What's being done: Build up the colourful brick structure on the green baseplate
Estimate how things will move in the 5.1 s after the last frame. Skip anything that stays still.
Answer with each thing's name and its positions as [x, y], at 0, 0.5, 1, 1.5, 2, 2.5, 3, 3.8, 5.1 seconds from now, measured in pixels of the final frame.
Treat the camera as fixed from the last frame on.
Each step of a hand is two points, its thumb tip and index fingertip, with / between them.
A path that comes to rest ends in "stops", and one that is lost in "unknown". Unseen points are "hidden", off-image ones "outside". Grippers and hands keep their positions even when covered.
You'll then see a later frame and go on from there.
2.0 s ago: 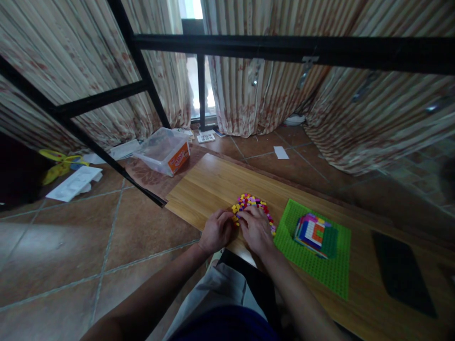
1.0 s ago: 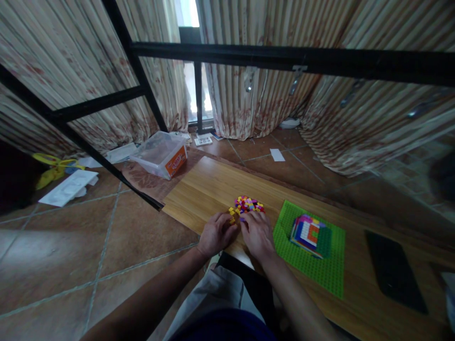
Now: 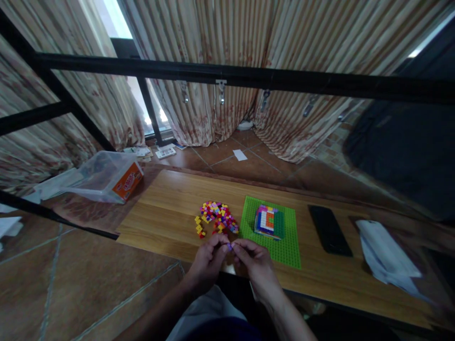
small purple brick: [230, 247] [272, 213] [268, 211] [267, 210] [267, 210] [269, 210] [269, 210] hidden hidden
small light purple brick: [228, 247] [187, 223] [193, 227] [193, 227] [193, 226] [192, 226] [234, 239] [273, 211] [271, 210]
left hand: [229, 246]/[230, 251] [190, 223]/[190, 224] [194, 227]/[194, 226] [195, 227]/[195, 226] [195, 227]/[195, 227] [195, 227]/[195, 227] [234, 243]/[235, 240] [196, 227]/[196, 223] [199, 228]/[201, 224]
right hand: [232, 245]/[229, 248] [276, 211]/[272, 212] [270, 208]/[270, 211] [271, 210]/[272, 214] [271, 208]/[272, 211] [278, 210]/[278, 212] [239, 244]/[235, 239] [276, 212]/[276, 213] [277, 212]/[280, 206]

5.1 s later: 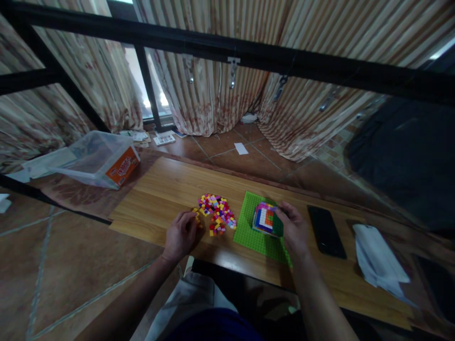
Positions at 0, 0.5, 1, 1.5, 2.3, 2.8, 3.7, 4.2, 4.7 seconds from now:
small orange brick: hidden hidden [219, 218] [216, 230] [282, 223] [280, 208] [277, 208] [257, 227] [239, 240]
left hand: [196, 220]/[198, 216] [192, 225]/[200, 217] [194, 226]/[200, 218] [213, 234]/[217, 229] [209, 230]/[210, 228] [201, 224]/[200, 222] [201, 224]/[200, 222] [225, 233]/[227, 231] [236, 242]/[240, 241]
right hand: [278, 209]/[280, 204] [229, 226]/[225, 223] [221, 218]/[219, 220] [220, 232]/[215, 226] [283, 226]/[279, 222] [281, 208]/[280, 207] [278, 210]/[277, 207] [262, 233]/[257, 227] [240, 245]/[239, 241]

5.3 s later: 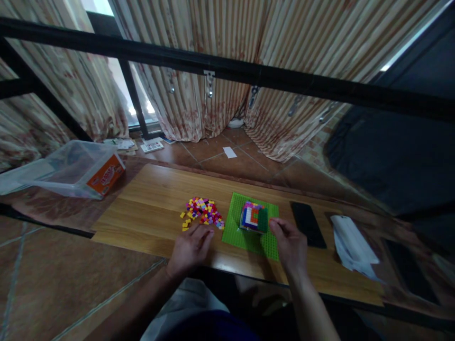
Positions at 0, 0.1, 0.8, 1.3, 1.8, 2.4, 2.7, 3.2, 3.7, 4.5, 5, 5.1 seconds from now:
small orange brick: [270, 221] [275, 213] [264, 207] stops
small yellow brick: hidden hidden hidden hidden hidden hidden hidden [220, 230] [275, 213] [269, 209] stops
left hand: [210, 235]/[213, 231] [195, 229]/[198, 226] [177, 223]/[179, 222] stops
right hand: [269, 222]/[267, 221] [273, 214]/[272, 216] [264, 207]/[263, 207] [264, 207]/[263, 207] [264, 207]/[263, 207] [272, 209]/[270, 210] [224, 232]/[220, 230] [222, 231]/[217, 230] [275, 214]/[273, 213] [268, 208]/[267, 205] stops

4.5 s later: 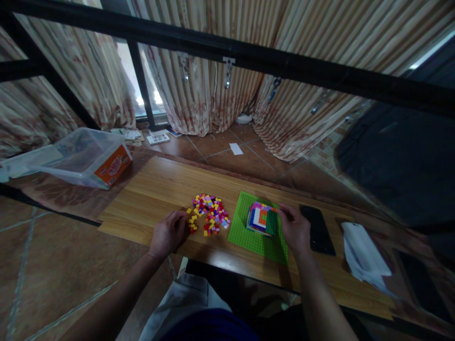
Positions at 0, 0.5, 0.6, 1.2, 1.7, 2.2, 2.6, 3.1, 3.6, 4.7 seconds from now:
small red brick: hidden hidden hidden hidden hidden [207, 232] [208, 225] [275, 219] [272, 212] [269, 208]
right hand: [279, 210]/[277, 206] [276, 209]/[276, 208] [277, 210]/[276, 209] [278, 210]/[275, 209] [260, 220]/[257, 217] [207, 234]/[204, 227] [209, 225]/[206, 226] [277, 222]/[273, 218] [276, 214]/[273, 206] [271, 205]/[268, 207]

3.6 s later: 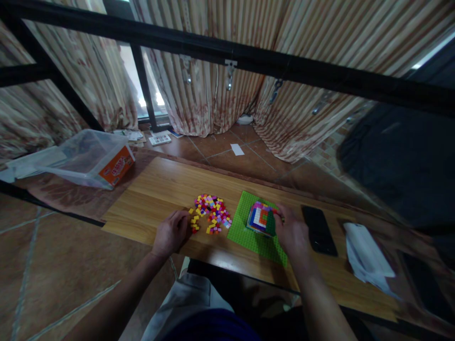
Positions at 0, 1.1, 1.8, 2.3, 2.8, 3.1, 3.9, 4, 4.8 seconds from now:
small red brick: hidden hidden hidden hidden [202, 213] [217, 214] [275, 210] stops
right hand: [278, 214]/[275, 206] [273, 206]/[270, 207] [275, 207]/[270, 208] [237, 220]/[232, 216] [202, 213]/[198, 215] [219, 218]/[214, 217] [279, 213]/[276, 213] [279, 212]/[275, 213] [278, 208]/[276, 208]

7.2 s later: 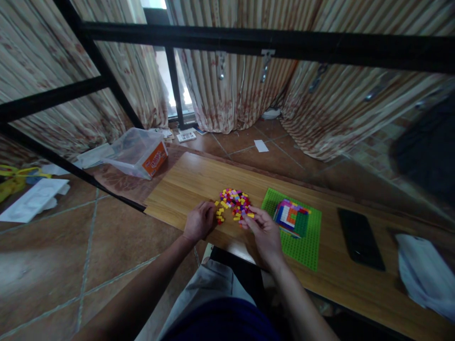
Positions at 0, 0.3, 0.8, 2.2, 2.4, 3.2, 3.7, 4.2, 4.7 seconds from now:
long yellow brick: [250, 215] [250, 217] [252, 216] [310, 225] [314, 218] [308, 212] [307, 211] [309, 213] hidden
right hand: [247, 216]/[248, 210] [247, 218]/[247, 215] [248, 216]/[248, 213] [311, 219]/[313, 222] [315, 216]/[313, 217] [308, 212]/[307, 208] [307, 211]/[305, 210] [322, 208]/[314, 208] [285, 211]/[296, 197]

